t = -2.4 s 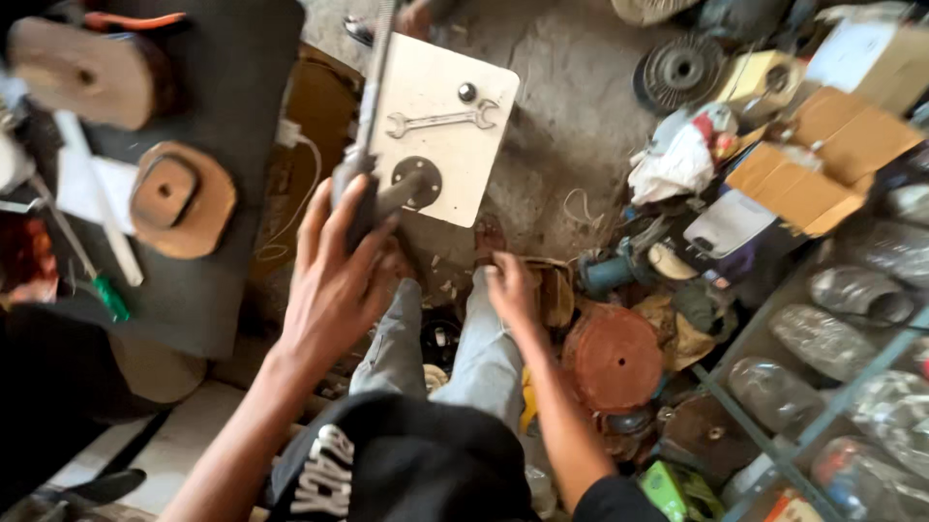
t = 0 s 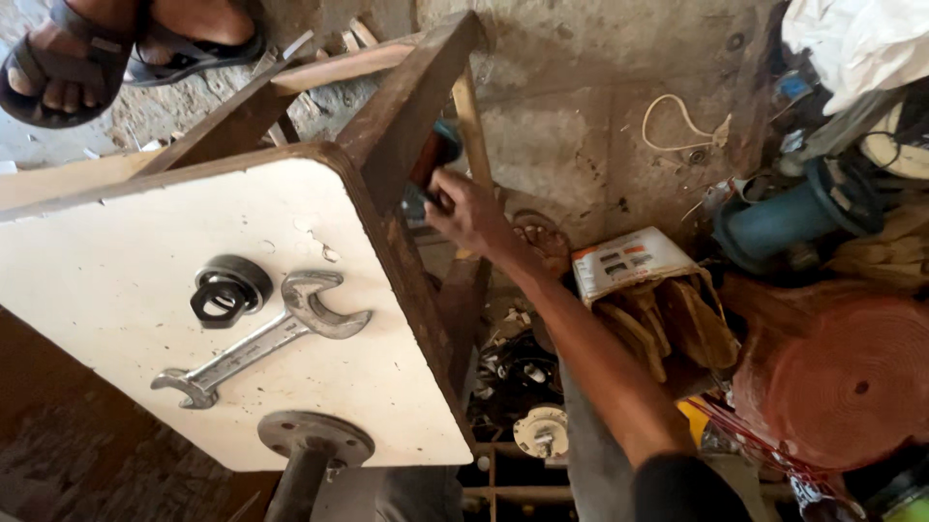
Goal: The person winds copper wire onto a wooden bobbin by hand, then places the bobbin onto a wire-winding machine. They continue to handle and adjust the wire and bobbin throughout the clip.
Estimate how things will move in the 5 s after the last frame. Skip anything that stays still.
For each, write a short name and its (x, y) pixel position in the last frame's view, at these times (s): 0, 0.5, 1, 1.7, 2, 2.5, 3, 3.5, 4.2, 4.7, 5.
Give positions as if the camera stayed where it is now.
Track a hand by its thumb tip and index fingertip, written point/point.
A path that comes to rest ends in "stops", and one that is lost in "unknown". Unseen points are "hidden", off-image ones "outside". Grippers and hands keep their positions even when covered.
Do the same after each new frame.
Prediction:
blue spool of copper wire: (433, 157) (542, 269) outside outside outside outside (673, 512) (698, 470) hidden hidden hidden
right hand: (428, 210)/(441, 203) (514, 370)/(528, 361) outside outside outside unknown

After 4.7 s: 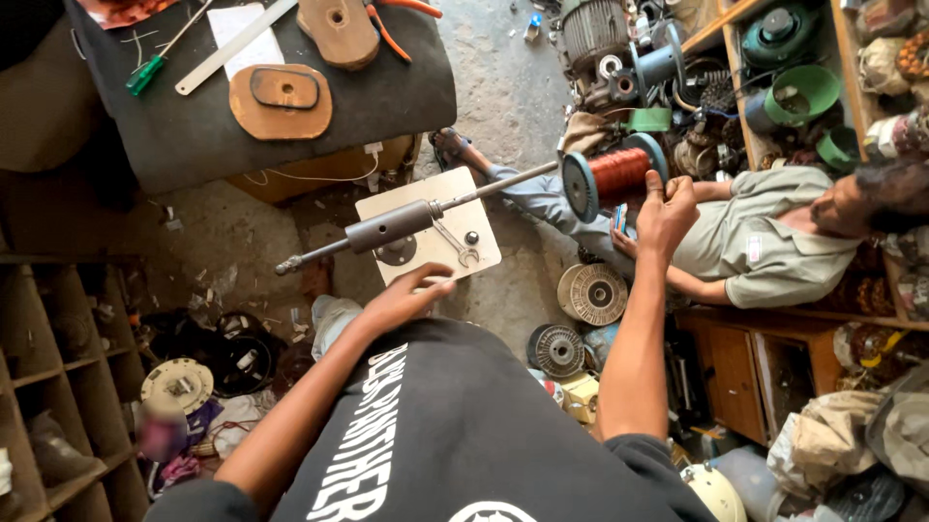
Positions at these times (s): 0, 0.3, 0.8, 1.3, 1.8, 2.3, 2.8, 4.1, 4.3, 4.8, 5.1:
blue spool of copper wire: (617, 174) (601, 155) (543, 172) (529, 165) (551, 161) (485, 186) (492, 191) stops
round metal nut: (472, 238) (472, 238) (472, 238) (472, 238) (472, 238) (472, 238) (472, 238) hidden hidden (560, 156) (546, 160)
strand of copper wire: hidden hidden hidden hidden hidden hidden hidden (414, 304) (440, 325) hidden hidden
left hand: (448, 287)/(450, 273) (428, 295)/(432, 284) (435, 300)/(439, 290) (436, 312)/(439, 300) (406, 319)/(410, 307) (416, 315)/(421, 302) (421, 322)/(426, 306) (394, 357)/(404, 357) (400, 371)/(413, 368) (399, 378)/(408, 370) (398, 379)/(407, 371)
right hand: (651, 171)/(670, 199) (635, 153)/(653, 180) (572, 167)/(592, 193) (559, 156)/(580, 176) (586, 153)/(608, 178) (520, 179)/(539, 198) (565, 243)/(550, 262) (468, 225)/(472, 216) (479, 217)/(484, 214) (581, 146)/(555, 153) (553, 150)/(537, 158)

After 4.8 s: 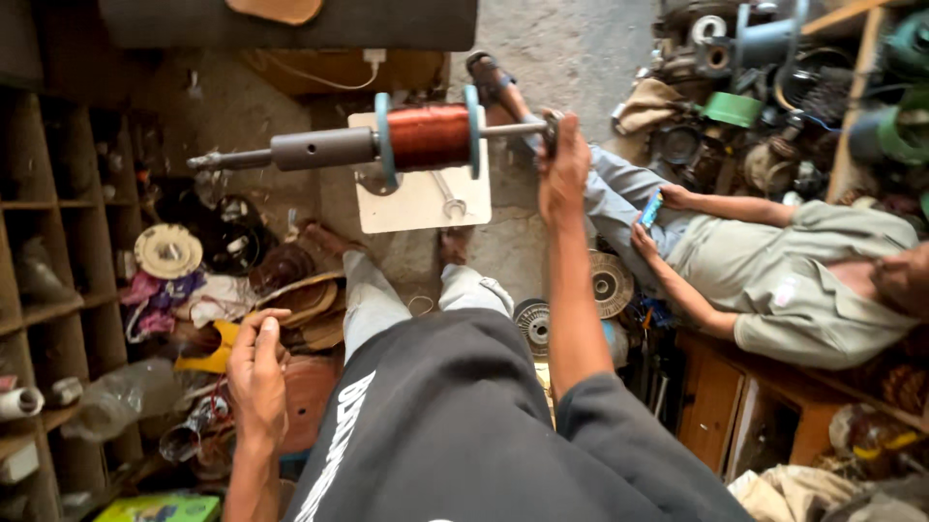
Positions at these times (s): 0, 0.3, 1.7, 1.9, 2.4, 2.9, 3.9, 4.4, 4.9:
round metal nut: (550, 128) (531, 127) (545, 132) (541, 126) (539, 126) (533, 147) (531, 156) (505, 142) (505, 142)
strand of copper wire: hidden hidden hidden hidden hidden hidden (350, 266) (374, 313) (294, 401)
left hand: (269, 321)/(288, 315) (269, 322)/(287, 316) (271, 316)/(292, 310) (274, 315)/(294, 309) (276, 314)/(297, 309) (293, 314)/(312, 308) (303, 310)/(321, 305) (376, 329)/(383, 324) (222, 448)/(229, 439)
right hand: (573, 122)/(545, 122) (538, 117)/(522, 122) (571, 119)/(552, 136) (554, 174)/(525, 163) (580, 157)/(550, 123) (568, 145)/(536, 116) (565, 148)/(534, 129) (410, 322)/(376, 300) (473, 188)/(465, 191)

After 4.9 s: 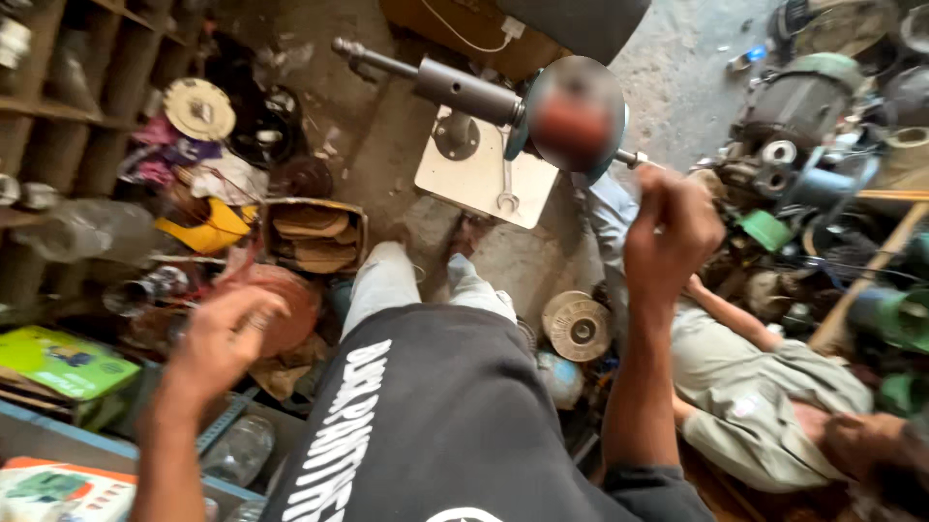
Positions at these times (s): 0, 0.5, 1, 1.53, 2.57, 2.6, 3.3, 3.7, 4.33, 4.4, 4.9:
strand of copper wire: (387, 289) (270, 337) (372, 314) (334, 373) (205, 338) (203, 344) (123, 326) (283, 378) (149, 328) (173, 355) (232, 465)
left hand: (275, 303)/(278, 299) (302, 361)/(296, 351) (236, 345)/(234, 344) (292, 373)/(281, 361) outside/(20, 153) outside/(9, 143) outside/(130, 357) (237, 344)/(271, 314) outside outside (178, 487)/(331, 461)
right hand: (634, 180)/(628, 179) (302, 401)/(271, 335) (501, 325)/(500, 312) (390, 376)/(374, 366) (325, 384)/(339, 378) (334, 394)/(345, 386) (340, 286)/(318, 269) (346, 414)/(322, 404) (294, 348)/(297, 333) (286, 380)/(290, 364) (380, 316)/(388, 310)

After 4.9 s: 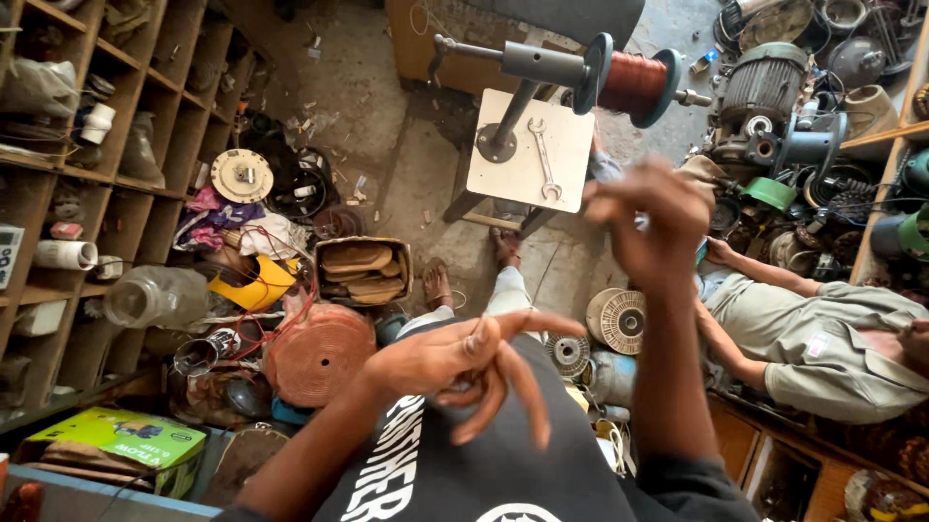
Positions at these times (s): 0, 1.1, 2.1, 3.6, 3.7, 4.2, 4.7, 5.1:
strand of copper wire: (486, 348) (515, 329) (484, 314) (488, 294) (511, 317) (404, 236) (514, 314) (458, 192)
left hand: (492, 325)/(576, 323) (470, 263)/(596, 245) (436, 247)/(518, 205) (488, 289)/(492, 285) (522, 318)/(544, 345) (312, 191)/(278, 125) (508, 301)/(567, 245) (433, 152)/(377, 65)
right hand: (581, 199)/(586, 195) (565, 177)/(571, 170) (516, 189)/(524, 158) (547, 285)/(548, 274) (567, 255)/(574, 240) (493, 292)/(492, 277) (560, 214)/(566, 186) (524, 272)/(530, 253)

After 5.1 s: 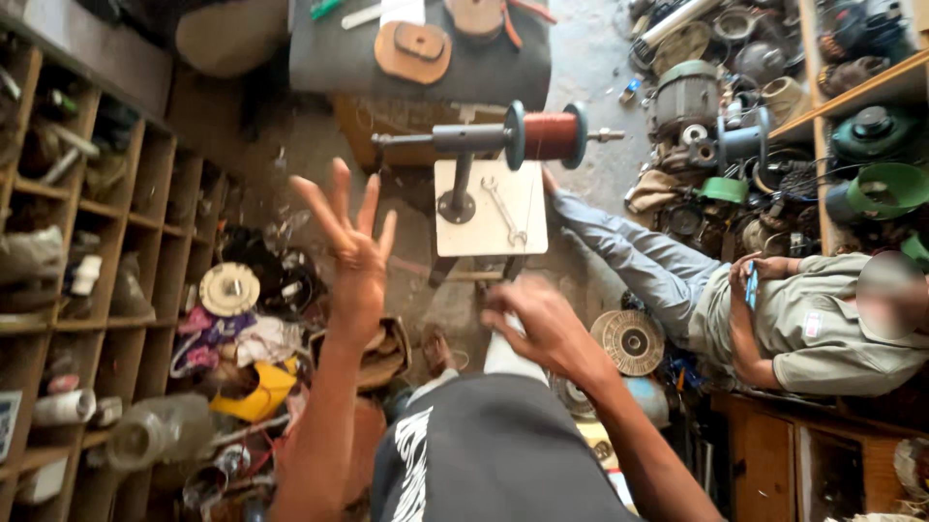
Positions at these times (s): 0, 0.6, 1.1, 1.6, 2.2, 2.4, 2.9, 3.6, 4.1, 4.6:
strand of copper wire: (406, 265) (441, 362) (447, 330) (448, 339) (449, 351) (458, 393) (401, 331) (319, 255) (513, 434) (283, 314)
left hand: (371, 240)/(309, 179) (399, 350)/(424, 251) (446, 309)/(440, 254) (387, 320)/(435, 347) (460, 367)/(490, 318) (471, 435)/(542, 397) (220, 262)/(167, 238) (206, 289)/(211, 257) (497, 507)/(581, 459) (223, 324)/(176, 260)
right hand: (488, 321)/(490, 302) (514, 260)/(512, 252) (553, 328)/(544, 321) (486, 259)/(488, 248) (614, 338)/(632, 333) (587, 213)/(598, 205) (514, 348)/(505, 337) (482, 277)/(482, 254) (669, 249)/(666, 242) (527, 367)/(518, 360)

